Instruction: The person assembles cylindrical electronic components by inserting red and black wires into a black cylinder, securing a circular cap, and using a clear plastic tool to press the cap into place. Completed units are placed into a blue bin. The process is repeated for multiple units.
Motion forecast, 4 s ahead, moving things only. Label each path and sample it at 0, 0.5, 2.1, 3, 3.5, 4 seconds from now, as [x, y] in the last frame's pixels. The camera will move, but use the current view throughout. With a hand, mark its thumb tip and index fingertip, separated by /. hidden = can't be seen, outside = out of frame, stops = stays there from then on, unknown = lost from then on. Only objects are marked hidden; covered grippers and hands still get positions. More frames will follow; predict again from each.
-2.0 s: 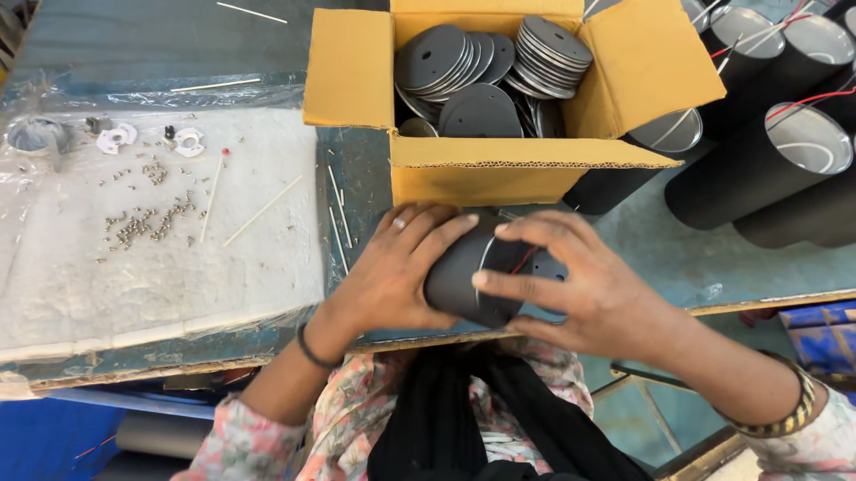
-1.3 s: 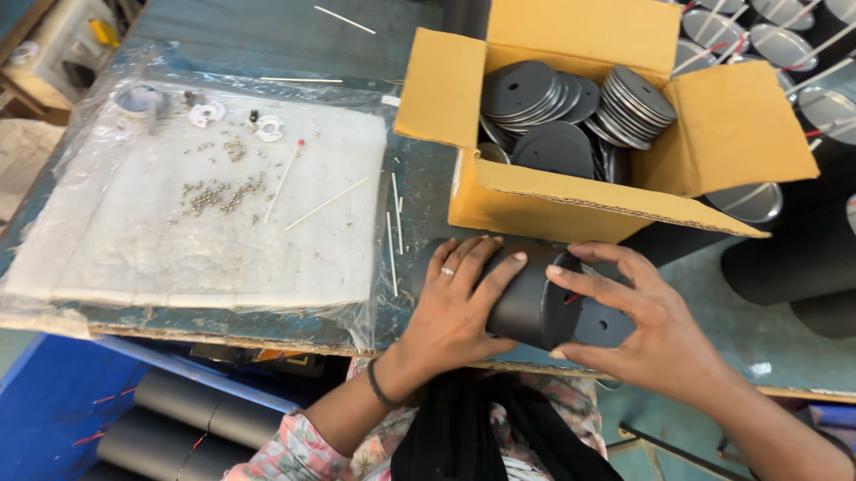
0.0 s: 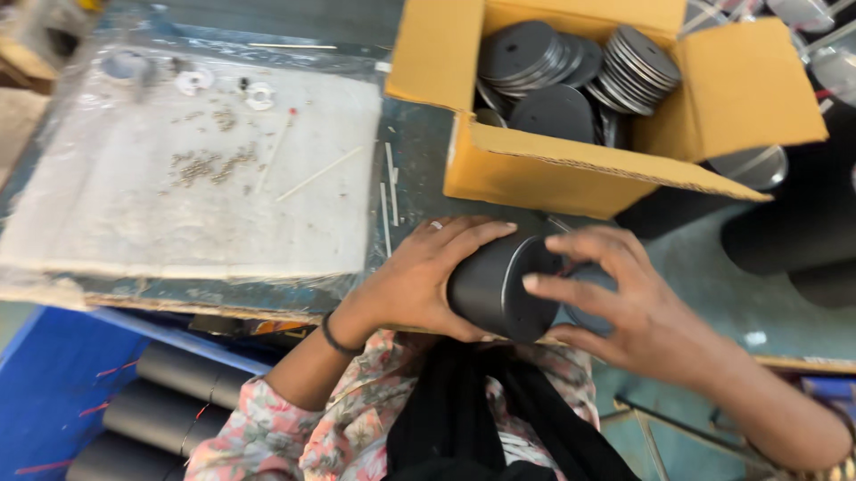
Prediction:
black cylinder housing with wires: [487, 281] [487, 284] [538, 255] [486, 291] stops
round black end cap: [532, 289] [535, 290] [594, 233] [539, 296] [533, 299] [532, 300]
left hand: [487, 339]/[509, 226] [489, 343]/[512, 226] [542, 325]/[536, 213] [495, 347]/[501, 236] stops
right hand: [553, 346]/[529, 294] [538, 352]/[514, 279] [571, 256]/[562, 213] [545, 351]/[521, 287] [537, 356]/[514, 287] [538, 357]/[512, 297]

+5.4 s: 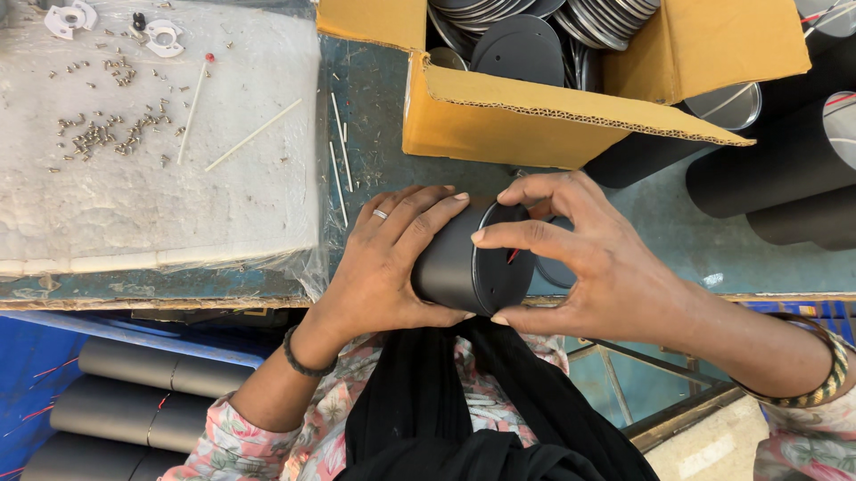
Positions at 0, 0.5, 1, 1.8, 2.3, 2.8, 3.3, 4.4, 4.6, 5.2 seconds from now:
black cylinder housing with wires: [449, 257] [441, 269] [477, 219] [466, 226] [508, 198] [503, 188] [510, 200] [476, 218] [467, 214] [460, 239]
round black end cap: [503, 259] [500, 270] [536, 220] [535, 216] [558, 184] [565, 170] [555, 192] [524, 219] [517, 215] [542, 251]
left hand: [467, 313]/[461, 196] [459, 347]/[438, 234] [469, 267]/[489, 160] [490, 298]/[466, 218] [491, 248]/[514, 134] [510, 255]/[499, 183] [491, 255]/[511, 140] [468, 274]/[481, 163] [464, 266]/[464, 160] [492, 279]/[499, 220]
right hand: [508, 316]/[485, 242] [508, 329]/[480, 251] [535, 278]/[520, 210] [543, 268]/[521, 188] [553, 228]/[546, 159] [568, 204]/[554, 136] [557, 227]/[547, 180] [530, 278]/[508, 216] [520, 267]/[505, 191] [540, 280]/[544, 206]

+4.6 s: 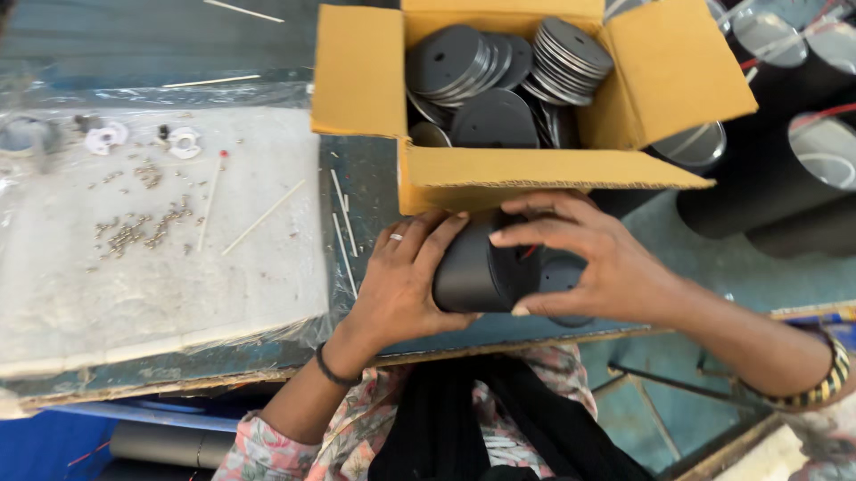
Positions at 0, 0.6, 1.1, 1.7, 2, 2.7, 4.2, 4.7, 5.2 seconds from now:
black cylinder housing with wires: [468, 265] [464, 289] [483, 309] [462, 280] [468, 284] [523, 272] [537, 284] [535, 281] [493, 282]
round black end cap: [515, 262] [546, 293] [573, 325] [511, 289] [513, 299] [567, 261] [594, 305] [618, 279] [542, 283]
left hand: [472, 314]/[459, 215] [501, 325]/[499, 268] [506, 334]/[540, 305] [461, 330]/[479, 228] [457, 330]/[495, 230] [522, 326]/[511, 222] [523, 336]/[552, 239] [552, 315]/[566, 266] [513, 324]/[480, 249]
right hand: [526, 312]/[500, 240] [547, 322]/[543, 248] [583, 323]/[569, 305] [551, 311]/[561, 252] [513, 363]/[482, 338] [582, 311]/[543, 266] [579, 353]/[548, 337] [622, 302]/[605, 218] [553, 327]/[522, 272]

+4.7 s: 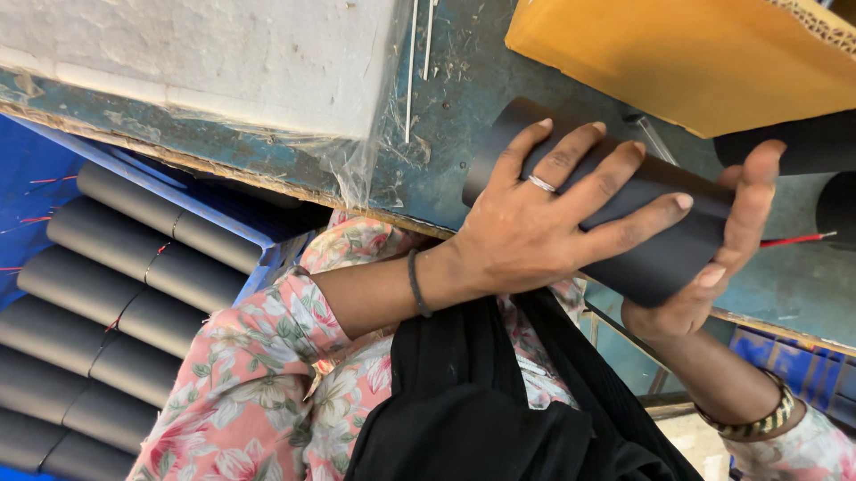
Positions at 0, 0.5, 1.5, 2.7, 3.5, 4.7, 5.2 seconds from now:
black cylinder housing with wires: [602, 203] [569, 188] outside [191, 251] stops
round black end cap: [722, 247] [642, 216] hidden hidden hidden hidden hidden
black cylinder housing with wires: [839, 210] [839, 210] [839, 210] [839, 210] [839, 210] [830, 278] [537, 173]
left hand: [606, 249]/[679, 208] [561, 240]/[590, 139] outside [204, 76]/[81, 37] [341, 161]/[292, 89] [486, 225]/[498, 186] outside
right hand: [710, 274]/[759, 170] [623, 269]/[623, 192] [679, 230]/[665, 185] [611, 247]/[580, 210] [570, 279]/[560, 249] [797, 337]/[846, 342] [495, 273]/[511, 229]

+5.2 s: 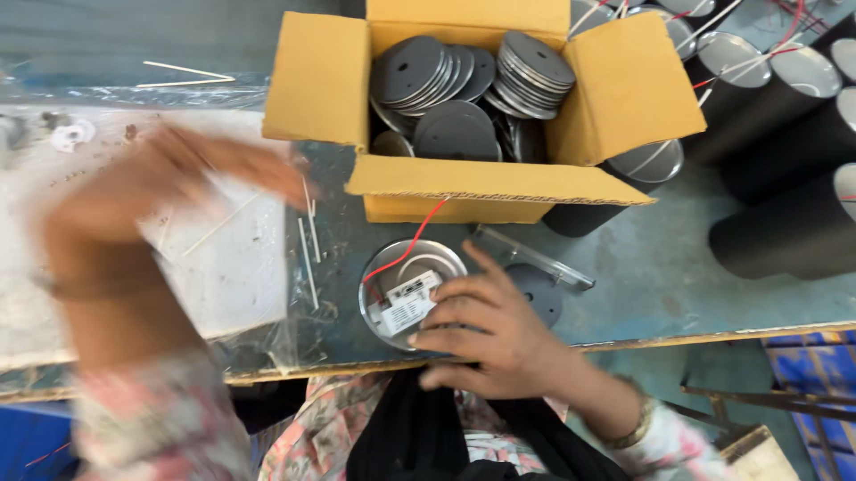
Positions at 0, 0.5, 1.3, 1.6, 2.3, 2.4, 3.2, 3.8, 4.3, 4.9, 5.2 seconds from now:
round black end cap: hidden hidden [652, 5] [610, 67] [490, 247] [494, 242] [435, 283] [413, 297] [451, 277] [480, 274] [492, 267]
black cylinder housing with wires: [416, 294] [401, 305] [424, 296] [446, 306] [417, 295] [423, 291] [400, 308] [402, 307] [413, 287] [436, 290] [442, 287]
left hand: [239, 152]/[303, 143] [289, 208]/[278, 178] [431, 283]/[420, 271] [467, 265]/[469, 244] [456, 298]/[457, 302] [442, 289]/[446, 293] [392, 294]/[392, 263] [436, 358]/[413, 253] [449, 336]/[414, 226] [477, 329]/[437, 221] [483, 322]/[438, 223]
right hand: [426, 384]/[421, 342] [497, 42]/[503, 28] [578, 66]/[578, 9] [639, 183]/[622, 104] [584, 245]/[502, 187] [589, 240]/[509, 190] [472, 314]/[432, 226] [412, 357]/[368, 292] [436, 336]/[416, 261] [449, 330]/[448, 254] [462, 314]/[465, 242]

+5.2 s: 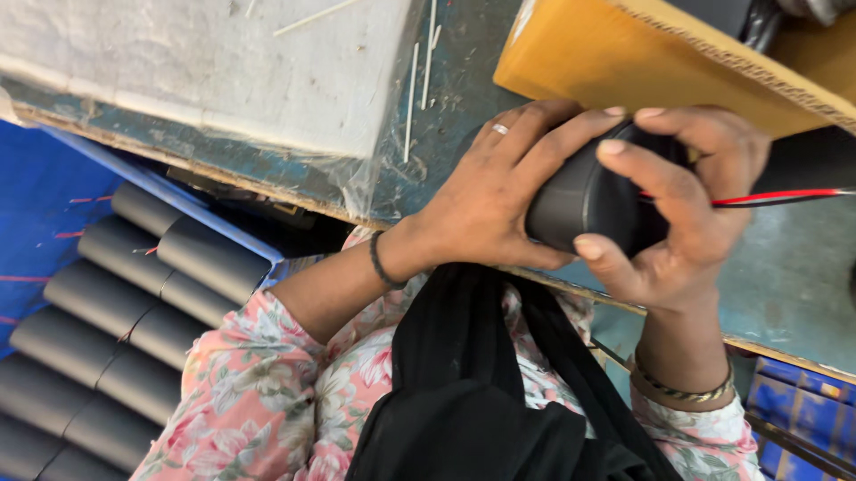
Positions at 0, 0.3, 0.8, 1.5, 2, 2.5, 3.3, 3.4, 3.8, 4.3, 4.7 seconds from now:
round black end cap: [635, 194] [643, 190] [658, 212] [656, 226] [693, 204] [703, 189] [713, 188] [696, 210] [664, 232] [651, 222] [637, 209]
black cylinder housing with wires: [568, 194] [570, 190] [593, 203] [571, 206] [623, 185] [610, 176] [627, 177] [603, 199] [595, 203] [565, 194] [576, 179]
left hand: [571, 249]/[601, 114] [580, 251]/[604, 120] [585, 258]/[651, 124] [579, 311]/[591, 191] [598, 226]/[661, 118] [603, 252]/[641, 148] [594, 247]/[641, 154] [575, 278]/[612, 204] [542, 252]/[617, 135] [543, 277]/[573, 194] [525, 236]/[595, 122]
right hand: [571, 232]/[611, 152] [581, 231]/[621, 151] [592, 250]/[641, 173] [602, 279]/[637, 196] [634, 248]/[691, 172] [668, 232]/[705, 148] [681, 230]/[713, 155] [670, 257]/[698, 178] [612, 266]/[648, 201] [630, 244]/[644, 178] [600, 232]/[633, 170]

